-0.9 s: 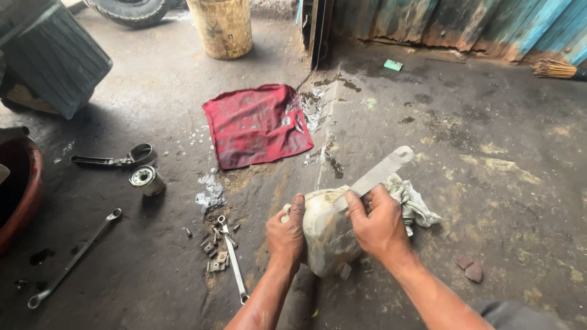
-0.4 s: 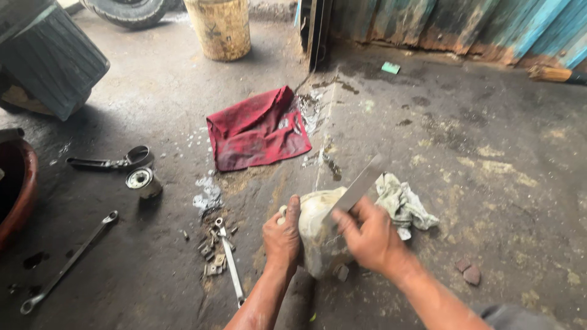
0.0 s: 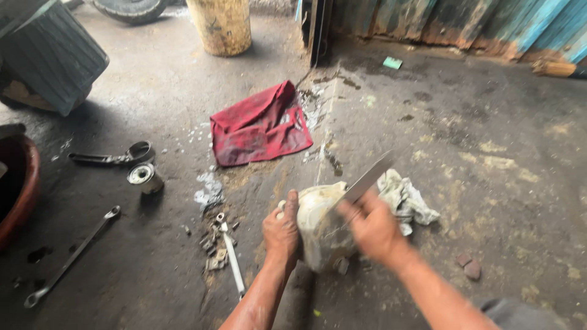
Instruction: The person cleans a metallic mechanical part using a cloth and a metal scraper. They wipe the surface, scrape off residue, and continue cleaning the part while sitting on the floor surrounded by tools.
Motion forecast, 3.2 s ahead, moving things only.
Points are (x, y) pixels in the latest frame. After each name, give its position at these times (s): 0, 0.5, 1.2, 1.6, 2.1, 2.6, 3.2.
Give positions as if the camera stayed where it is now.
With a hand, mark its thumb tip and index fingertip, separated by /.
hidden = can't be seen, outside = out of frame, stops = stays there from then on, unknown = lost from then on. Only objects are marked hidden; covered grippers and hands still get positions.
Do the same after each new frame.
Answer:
flat metal scraper: (363, 182) (352, 200) (365, 188) (344, 196) (358, 182) (358, 181) (385, 176)
left hand: (292, 197)/(299, 214) (290, 195)/(298, 210) (293, 196)/(296, 213) (293, 195)/(299, 207) (295, 196)/(300, 213) (293, 199)/(305, 223) (305, 190)/(313, 206)
right hand: (339, 213)/(337, 203) (337, 214)/(336, 204) (344, 206)/(345, 201) (334, 209)/(336, 199) (344, 202)/(346, 191) (336, 205)/(338, 203) (378, 202)/(369, 198)

